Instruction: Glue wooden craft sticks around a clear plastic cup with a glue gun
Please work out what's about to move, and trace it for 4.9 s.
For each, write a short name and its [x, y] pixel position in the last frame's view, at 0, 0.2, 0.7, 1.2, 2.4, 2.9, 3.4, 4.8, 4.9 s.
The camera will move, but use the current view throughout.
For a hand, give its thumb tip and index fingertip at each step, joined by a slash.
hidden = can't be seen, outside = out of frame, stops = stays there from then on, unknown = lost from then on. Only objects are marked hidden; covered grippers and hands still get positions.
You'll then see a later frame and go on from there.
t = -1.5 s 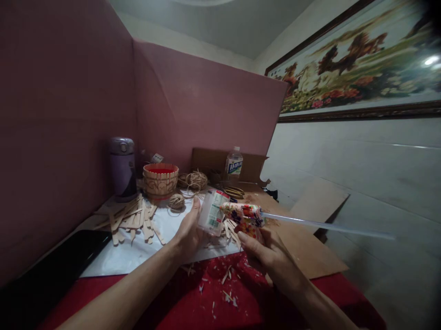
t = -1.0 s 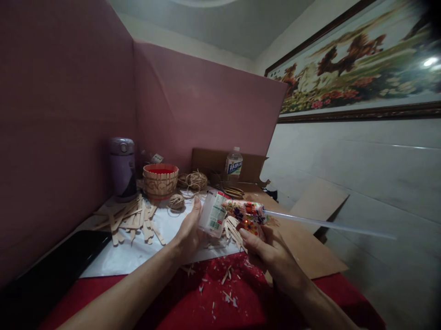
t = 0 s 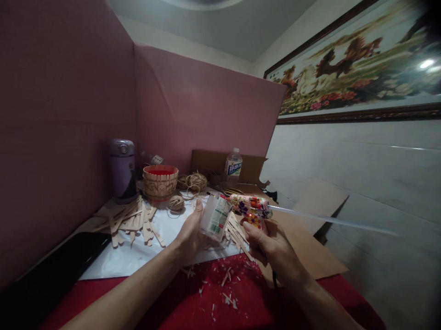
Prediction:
clear plastic cup with label: [215, 218] [216, 218] [216, 216] [209, 207] [206, 205] [214, 215] [218, 221] stops
floral-patterned glue gun: [254, 208] [256, 206] [267, 197] [272, 230] [281, 235] stops
wooden craft stick: hidden hidden hidden hidden [244, 205] [246, 214] [236, 224] [223, 224] [223, 224]
left hand: [203, 201]/[221, 208] [204, 200]/[221, 207] [202, 199]/[220, 205] [194, 195]/[214, 199] [195, 193]/[219, 198] [200, 196]/[222, 204] [210, 201]/[226, 207] [214, 202]/[228, 210] [214, 202]/[228, 210]
right hand: [243, 223]/[255, 240] [245, 219]/[254, 234] [260, 201]/[266, 214] [273, 235]/[269, 224] [245, 195]/[242, 198] [254, 193]/[250, 191] [237, 193]/[240, 190] [224, 195]/[228, 194] [224, 196]/[228, 194]

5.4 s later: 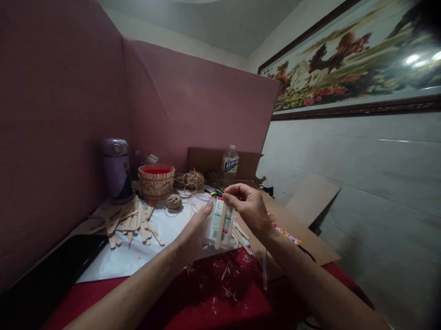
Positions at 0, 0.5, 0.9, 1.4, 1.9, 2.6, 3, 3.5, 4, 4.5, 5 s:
clear plastic cup with label: [218, 223] [219, 224] [220, 226] [220, 223] [219, 222] [224, 221] [223, 218] [222, 215] [222, 217] [223, 215] [225, 213]
wooden craft stick: [221, 225] [222, 226] [222, 227] [221, 225] [221, 224] [222, 215] [224, 213] [226, 214] [229, 215] stops
left hand: [213, 202]/[225, 206] [214, 202]/[225, 205] [218, 204]/[226, 209] [226, 216]/[225, 204] [225, 214]/[222, 202] [227, 215]/[232, 206] [230, 224]/[229, 201] [231, 229]/[221, 191] [232, 232]/[217, 189] [231, 232]/[215, 190] [231, 229]/[221, 192]
right hand: [222, 194]/[225, 195] [222, 196]/[225, 197] [223, 196]/[226, 197] [225, 196]/[227, 205] [222, 199]/[229, 206] [224, 195]/[229, 202] [224, 193]/[225, 202] [227, 199]/[230, 205] [228, 200]/[231, 206] [227, 203]/[223, 201] [227, 198]/[228, 200]

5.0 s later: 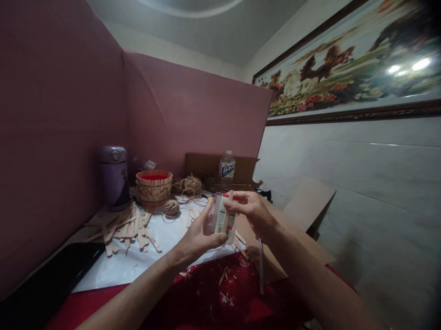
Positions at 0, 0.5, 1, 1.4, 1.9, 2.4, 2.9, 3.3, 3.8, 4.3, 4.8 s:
clear plastic cup with label: [222, 218] [223, 217] [222, 220] [221, 224] [212, 210] [213, 211] [211, 211] [206, 212] [206, 216] [208, 217] [207, 219]
wooden craft stick: [227, 216] [228, 216] [226, 217] [223, 220] [208, 207] [211, 207] [210, 206] [205, 208] [204, 212] [202, 215] [199, 221]
left hand: [227, 233]/[218, 197] [229, 239]/[219, 197] [227, 229]/[223, 200] [226, 223]/[223, 204] [208, 207]/[220, 204] [213, 210]/[222, 207] [213, 211]/[214, 201] [209, 205]/[208, 199] [209, 205]/[206, 197] [207, 206]/[201, 213] [206, 206]/[201, 211]
right hand: [223, 203]/[224, 205] [225, 203]/[223, 205] [222, 205]/[222, 207] [217, 207]/[219, 213] [216, 232]/[216, 224] [216, 229]/[215, 225] [221, 230]/[226, 215] [204, 228]/[211, 208] [206, 236]/[214, 212] [207, 239]/[215, 213] [205, 241]/[213, 213]

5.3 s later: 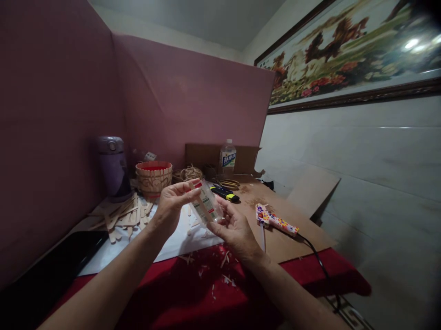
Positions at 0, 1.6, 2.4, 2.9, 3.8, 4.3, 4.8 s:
clear plastic cup with label: [206, 204] [208, 195] [206, 195] [209, 198] [217, 202] stops
floral-patterned glue gun: [271, 218] [271, 218] [270, 218] [281, 200] [251, 217] stops
wooden craft stick: [198, 206] [202, 190] [201, 187] [206, 190] [215, 195] stops
left hand: [202, 189]/[197, 196] [204, 190]/[212, 191] [203, 187]/[211, 188] [207, 192]/[213, 191] [212, 195]/[227, 195] stops
right hand: [207, 222]/[213, 197] [258, 205]/[251, 196] [282, 227]/[268, 210] [276, 212]/[277, 215] [241, 237]/[247, 242] [241, 236]/[257, 246] [242, 235]/[257, 247]

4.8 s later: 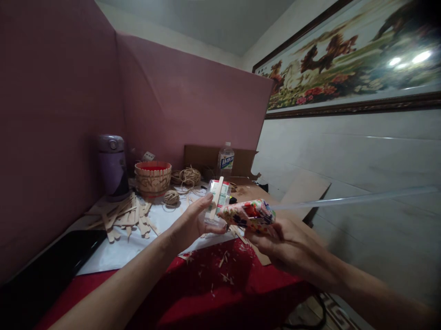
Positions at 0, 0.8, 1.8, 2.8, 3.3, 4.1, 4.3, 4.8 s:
clear plastic cup with label: [218, 204] [220, 204] [221, 206] [222, 209] [223, 210] stops
floral-patterned glue gun: [253, 216] [255, 213] [260, 207] [264, 201] [266, 199] [269, 195] stops
wooden craft stick: [216, 197] [219, 200] [222, 200] [224, 202] [225, 202] stops
left hand: [214, 196]/[227, 194] [215, 197]/[228, 195] [216, 201]/[229, 202] [219, 202]/[229, 202] [220, 203]/[229, 201] [219, 205]/[230, 203] stops
right hand: [243, 234]/[257, 246] [245, 229]/[271, 243] [249, 222]/[264, 236] [253, 216]/[276, 233] [254, 212]/[277, 229] [259, 208]/[277, 226] [259, 207]/[278, 226] [260, 205]/[278, 225]

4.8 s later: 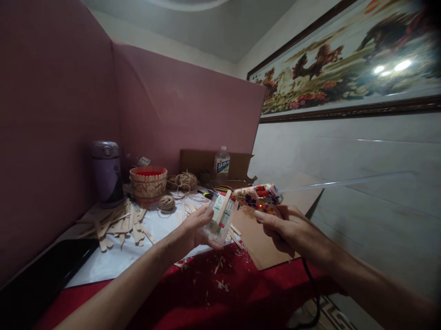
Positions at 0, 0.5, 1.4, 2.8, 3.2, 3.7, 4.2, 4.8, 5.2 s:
clear plastic cup with label: [219, 218] [218, 216] [203, 197] [195, 194] [196, 194] [197, 195] [201, 198] [206, 204] [205, 210]
floral-patterned glue gun: [263, 198] [273, 186] [264, 223] stops
wooden craft stick: [223, 209] [219, 209] [203, 192] [196, 188] [196, 188] [197, 190] [202, 193] [207, 199] [208, 205]
wooden craft stick: hidden hidden hidden [221, 220] [225, 227] [222, 224] [228, 226] [233, 221] [230, 235]
left hand: [213, 213]/[225, 207] [209, 209]/[224, 207] [199, 195]/[207, 192] [193, 192]/[198, 190] [194, 192]/[199, 188] [195, 193]/[200, 190] [200, 196]/[204, 193] [205, 199]/[209, 198] [208, 204]/[210, 205]
right hand: [253, 209]/[271, 229] [263, 198]/[262, 209] [264, 221]/[256, 213] [215, 207]/[214, 211] [220, 223]/[219, 211] [222, 212]/[228, 214] [231, 202]/[234, 208] [242, 195]/[242, 205] [234, 202]/[240, 213]

